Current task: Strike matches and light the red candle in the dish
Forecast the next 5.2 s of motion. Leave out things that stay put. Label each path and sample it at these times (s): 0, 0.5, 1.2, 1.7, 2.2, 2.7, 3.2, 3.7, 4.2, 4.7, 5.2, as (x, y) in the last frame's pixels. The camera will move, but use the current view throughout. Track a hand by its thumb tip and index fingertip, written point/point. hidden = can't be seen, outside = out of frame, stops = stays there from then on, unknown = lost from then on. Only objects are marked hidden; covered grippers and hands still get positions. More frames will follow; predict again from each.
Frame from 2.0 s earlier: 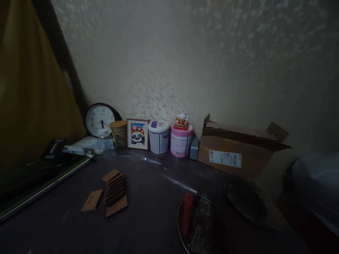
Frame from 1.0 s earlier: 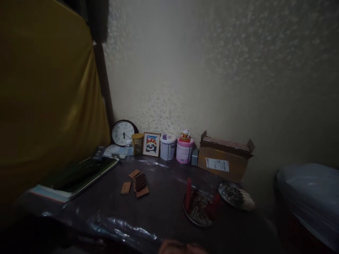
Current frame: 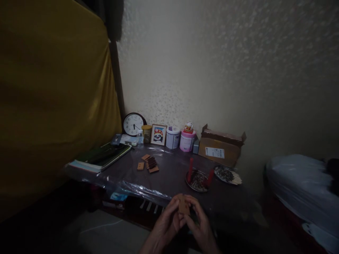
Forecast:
small brown matchbox: (183, 206) (184, 208) (182, 203) (179, 199) (182, 202) (184, 211) (190, 221) (188, 220) (188, 222) (189, 223) (189, 220)
left hand: (179, 201)/(182, 196) (179, 200)/(185, 197) (178, 199)/(182, 196) (175, 196)/(178, 194) (178, 199)/(181, 196) (180, 203)/(188, 201) (187, 211)/(195, 211) (185, 211)/(193, 212) (186, 212)/(195, 215) (186, 213)/(194, 209) (185, 212)/(192, 207)
right hand: (186, 213)/(185, 200) (186, 212)/(186, 199) (184, 209)/(184, 197) (182, 203)/(182, 193) (183, 205)/(184, 195) (194, 203)/(192, 203) (198, 208)/(197, 211) (198, 210)/(195, 211) (197, 214)/(194, 217) (198, 214)/(194, 219) (200, 214)/(195, 218)

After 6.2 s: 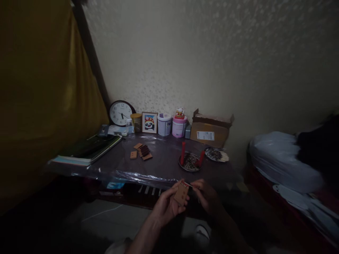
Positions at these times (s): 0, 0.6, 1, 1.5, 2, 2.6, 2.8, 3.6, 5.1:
small brown matchbox: (181, 193) (181, 191) (178, 186) (179, 186) (182, 187) (180, 188) (181, 187) stops
left hand: (178, 187)/(184, 181) (177, 186)/(181, 178) (173, 183)/(175, 177) (174, 183)/(177, 180) (177, 182)/(178, 179) (182, 189)/(180, 182) stops
right hand: (195, 188)/(191, 187) (192, 188)/(194, 191) (185, 194)/(186, 195) (186, 192)/(187, 193) (188, 190)/(190, 191) (188, 190)/(190, 192) (190, 187)/(193, 189) (191, 184)/(191, 178) (189, 182)/(189, 179)

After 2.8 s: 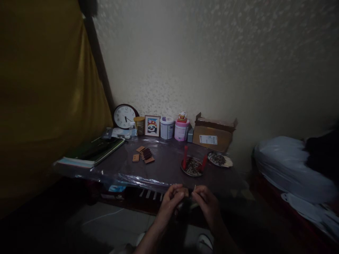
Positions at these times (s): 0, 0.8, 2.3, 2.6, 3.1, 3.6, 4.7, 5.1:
left hand: (183, 192)/(182, 187) (180, 189)/(181, 188) (178, 187)/(180, 186) (179, 187)/(179, 187) (181, 191)/(182, 189) (182, 192)/(183, 188) (185, 196)/(185, 189) (184, 195)/(184, 189)
right hand: (192, 193)/(195, 195) (193, 189)/(194, 183) (192, 187)/(191, 185) (192, 187)/(192, 185) (191, 187)/(192, 185) (192, 187)/(192, 184) (196, 185)/(196, 184) (197, 184)/(197, 184)

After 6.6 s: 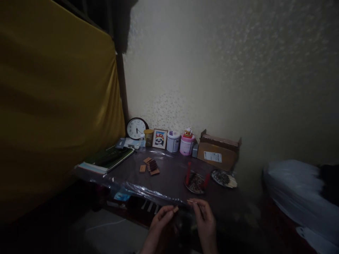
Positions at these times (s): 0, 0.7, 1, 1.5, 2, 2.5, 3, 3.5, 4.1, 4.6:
small brown matchbox: (175, 210) (178, 207) (179, 205) (178, 206) (179, 206) (171, 209) (159, 210) (156, 213) stops
wooden matchstick: (190, 202) (184, 204) (183, 202) (191, 201) (183, 202) (195, 196) (199, 194) (199, 189) (198, 185) (197, 180)
left hand: (172, 210)/(174, 208) (175, 210)/(176, 207) (175, 207)/(175, 204) (175, 209)/(176, 206) (175, 208)/(176, 205) (168, 210)/(169, 207) (154, 212)/(156, 207) (152, 213)/(154, 209) stops
right hand: (193, 203)/(192, 203) (190, 210)/(186, 208) (190, 211)/(186, 209) (196, 204)/(195, 206) (190, 210)/(186, 210) (201, 199)/(199, 198) (203, 197)/(202, 196) (204, 192)/(203, 193) (203, 186)/(202, 188) (203, 182)/(203, 183)

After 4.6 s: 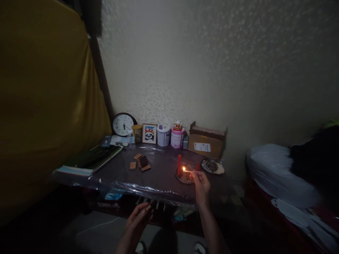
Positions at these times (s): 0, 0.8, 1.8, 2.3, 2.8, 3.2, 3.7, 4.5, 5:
wooden matchstick: (188, 171) (187, 159) (184, 155) (184, 154) (184, 155) (184, 155) (184, 154) (194, 153) (199, 163)
right hand: (193, 172)/(193, 174) (192, 161)/(192, 162) (188, 155)/(188, 157) (188, 155)/(188, 156) (188, 155)/(188, 157) (188, 156)/(188, 157) (188, 155)/(188, 156) (202, 155)/(202, 156) (203, 165)/(200, 171)

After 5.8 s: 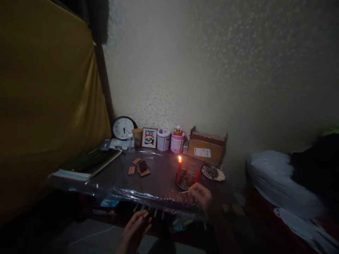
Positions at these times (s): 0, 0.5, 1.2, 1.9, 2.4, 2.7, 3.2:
wooden matchstick: (184, 192) (189, 190) (196, 193) (223, 184) (214, 185) (207, 186) (224, 181)
right hand: (192, 187)/(193, 193) (194, 189)/(195, 195) (200, 192)/(201, 197) (229, 185)/(228, 187) unknown

